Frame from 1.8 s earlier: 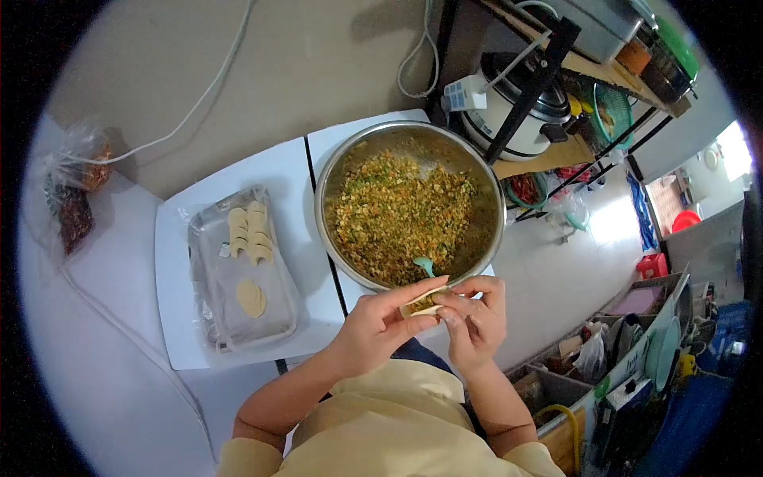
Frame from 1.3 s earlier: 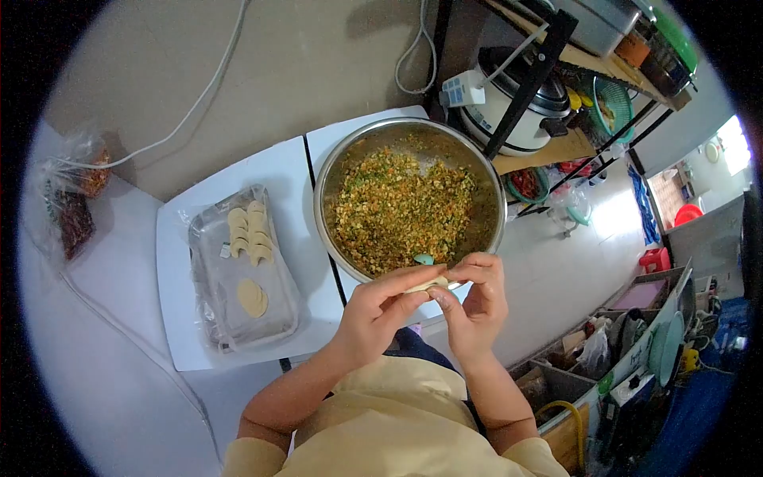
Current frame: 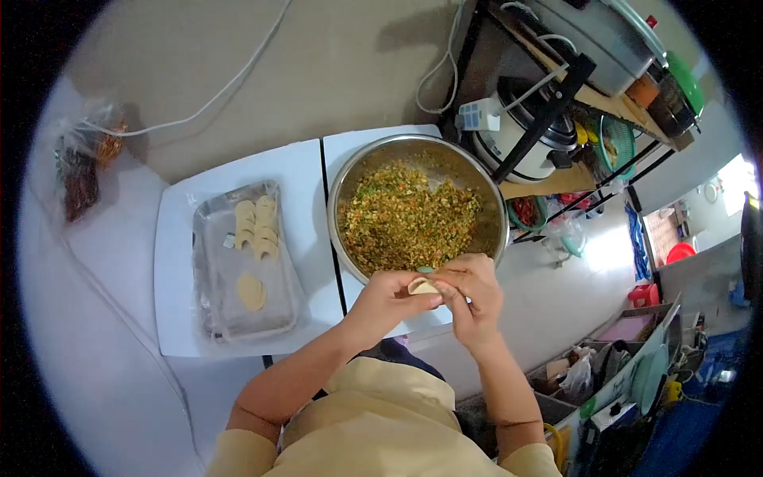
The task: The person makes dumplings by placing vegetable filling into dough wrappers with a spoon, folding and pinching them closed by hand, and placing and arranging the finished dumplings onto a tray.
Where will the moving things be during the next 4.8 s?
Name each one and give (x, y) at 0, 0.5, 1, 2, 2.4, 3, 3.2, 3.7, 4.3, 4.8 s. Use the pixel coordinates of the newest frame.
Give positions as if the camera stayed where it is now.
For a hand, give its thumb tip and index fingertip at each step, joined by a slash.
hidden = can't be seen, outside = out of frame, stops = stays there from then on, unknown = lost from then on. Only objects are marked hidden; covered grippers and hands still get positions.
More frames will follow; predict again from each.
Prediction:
folded dumpling: (423, 287) (421, 286) (430, 295) (428, 297) (427, 300) (419, 287) (416, 291) (423, 298) (425, 307) (427, 311)
left hand: (436, 306)/(441, 294) (430, 294)/(440, 288) (432, 299)/(442, 295) (430, 294)/(439, 297) (431, 302)/(439, 304) (429, 303)/(435, 286) (426, 300)/(432, 284) (423, 311)/(430, 283) (430, 318)/(432, 289) (431, 321)/(435, 297)
right hand: (437, 288)/(437, 280) (433, 283)/(431, 276) (433, 282)/(428, 274) (432, 278)/(430, 272) (425, 284)/(425, 275) (426, 281)/(418, 277) (430, 286)/(424, 266) (437, 314)/(439, 282) (440, 312)/(441, 297) (444, 315)/(445, 306)

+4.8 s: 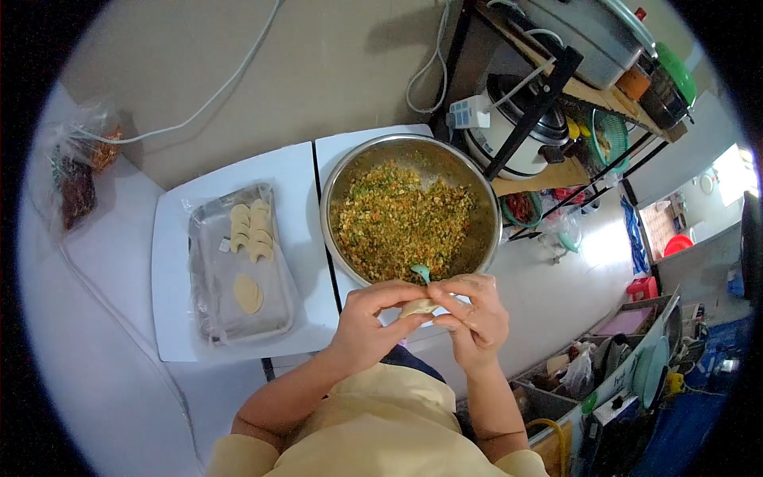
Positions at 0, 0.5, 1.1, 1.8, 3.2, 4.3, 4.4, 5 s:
folded dumpling: (418, 308) (410, 306) (376, 297) (298, 285) (263, 262) stops
left hand: (424, 318)/(426, 293) (422, 313)/(427, 293) (390, 309)/(398, 295) (294, 290)/(300, 281) (259, 267)/(252, 257) (244, 279)/(239, 275) (243, 283)/(241, 279) (241, 292)/(233, 281)
right hand: (436, 311)/(436, 302) (428, 301)/(424, 289) (387, 289)/(383, 276) (316, 296)/(326, 315) (322, 332)/(317, 320) (409, 315)/(403, 307) (404, 315)/(403, 308) (346, 329)/(341, 321)

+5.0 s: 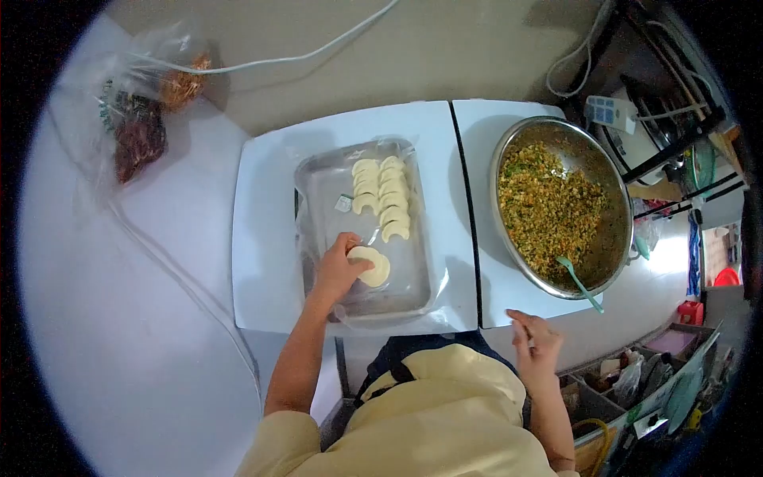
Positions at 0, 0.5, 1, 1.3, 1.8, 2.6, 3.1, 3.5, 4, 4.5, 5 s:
mint green plastic spoon: (578, 281) (578, 281) (578, 281) (578, 281) (578, 281) (578, 281) (578, 281) (578, 281) (578, 281) (578, 281) (606, 269)
round dough wrapper: (371, 266) (362, 275) (349, 291) (335, 296) (359, 289) stops
round dough wrapper: hidden hidden hidden (345, 274) (321, 267) (354, 280) (351, 277) stops
round dough wrapper: hidden hidden hidden hidden (311, 249) (306, 263) (332, 278) (353, 267) (348, 249) stops
round dough wrapper: hidden hidden hidden hidden (289, 251) (284, 257) (317, 284) (278, 265) (306, 268) (441, 261) (512, 278)
left hand: (369, 263)/(358, 248) (360, 277)/(357, 265) (321, 275)/(348, 265) (311, 273)/(332, 264) (280, 271)/(296, 253) (286, 263)/(300, 252) (299, 268)/(322, 261) (257, 266)/(274, 255) (293, 262)/(306, 254) (434, 249)/(444, 244) (515, 268)/(511, 261)
right hand: (518, 323)/(513, 314) (403, 292)/(397, 283) (353, 288)/(346, 276) (343, 299)/(339, 295) (353, 273)/(352, 268) (343, 287)/(345, 280) (317, 278)/(308, 265) (344, 257)/(341, 253) (420, 255)/(416, 247) (607, 315)/(621, 292) (616, 282)/(615, 277)

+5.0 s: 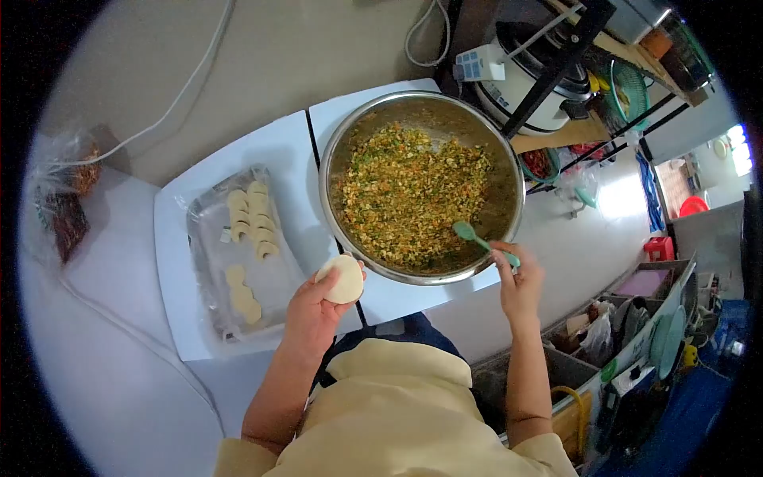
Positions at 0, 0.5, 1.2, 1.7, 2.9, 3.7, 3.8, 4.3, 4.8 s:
mint green plastic spoon: (483, 242) (464, 265) (476, 248) (432, 263) (475, 261) (471, 257) (465, 257) (446, 261) (474, 250)
round dough wrapper: (341, 279) (360, 273) (404, 255) (408, 225) (398, 250) (393, 251) (388, 249) (369, 248) (397, 256)
left hand: (333, 270)/(346, 260) (351, 265)/(363, 254) (385, 239)/(410, 234) (391, 213)/(417, 208) (386, 236)/(408, 231) (379, 233)/(403, 231) (376, 233)/(398, 230) (356, 236)/(373, 225) (383, 241)/(401, 236)
right hand: (495, 255)/(495, 249) (479, 266)/(472, 262) (513, 255)/(497, 251) (440, 313)/(437, 290) (522, 289)/(506, 271) (496, 272)/(491, 261) (484, 273)/(482, 261) (474, 260)/(460, 259) (519, 264)/(503, 256)

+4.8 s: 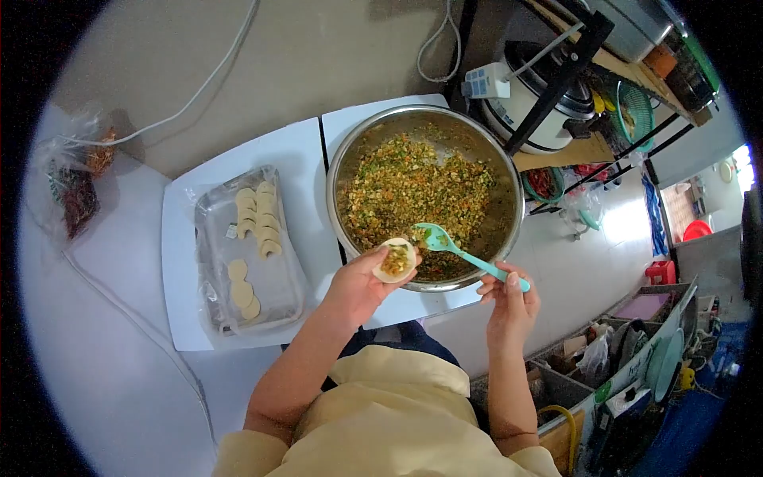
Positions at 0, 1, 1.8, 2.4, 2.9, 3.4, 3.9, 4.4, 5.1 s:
mint green plastic spoon: (470, 258) (473, 267) (465, 263) (449, 253) (438, 245) stops
round dough wrapper: (395, 260) (405, 252) (401, 251) (428, 271) (420, 267) (433, 284) (432, 292) (432, 288) (434, 278)
left hand: (383, 245)/(400, 242) (383, 231)/(413, 232) (389, 237)/(411, 233) (413, 254)/(430, 248) (408, 251)/(431, 246) (439, 313)/(447, 262) (435, 316)/(448, 271) (442, 303)/(455, 269) (434, 291)/(445, 258)
right hand: (512, 274)/(498, 265) (495, 299)/(496, 286) (480, 285)/(479, 276) (418, 285)/(438, 239) (436, 291)/(441, 272) (440, 307)/(444, 294) (445, 312)/(443, 279) (445, 298)/(447, 280) (455, 294)/(463, 272)

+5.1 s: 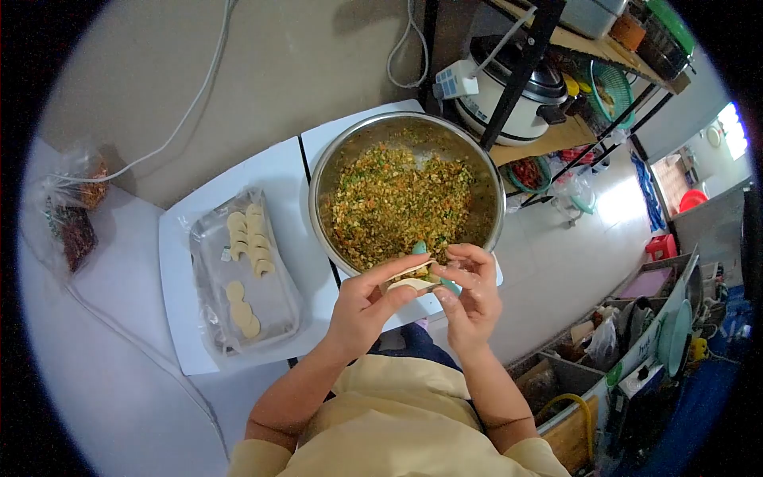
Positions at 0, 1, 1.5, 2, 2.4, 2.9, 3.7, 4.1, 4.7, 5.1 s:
round dough wrapper: (411, 278) (407, 261) (398, 263) (402, 268) (403, 274) (406, 278) (407, 282) (411, 268) (409, 282) (412, 275)
left hand: (413, 291)/(421, 258) (405, 263)/(417, 248) (398, 261)/(404, 249) (405, 269)/(399, 257) (411, 275)/(404, 265) (416, 287)/(408, 247) (425, 293)/(410, 227) (426, 283)/(430, 256) (426, 291)/(431, 275) (426, 288)/(435, 276)
right hand: (434, 292)/(439, 269) (434, 255)/(432, 243) (421, 258)/(423, 246) (425, 262)/(427, 249) (423, 270)/(423, 258) (425, 278)/(426, 270) (420, 283)/(421, 271) (432, 271)/(430, 254) (423, 280)/(419, 267) (422, 271)/(419, 263)

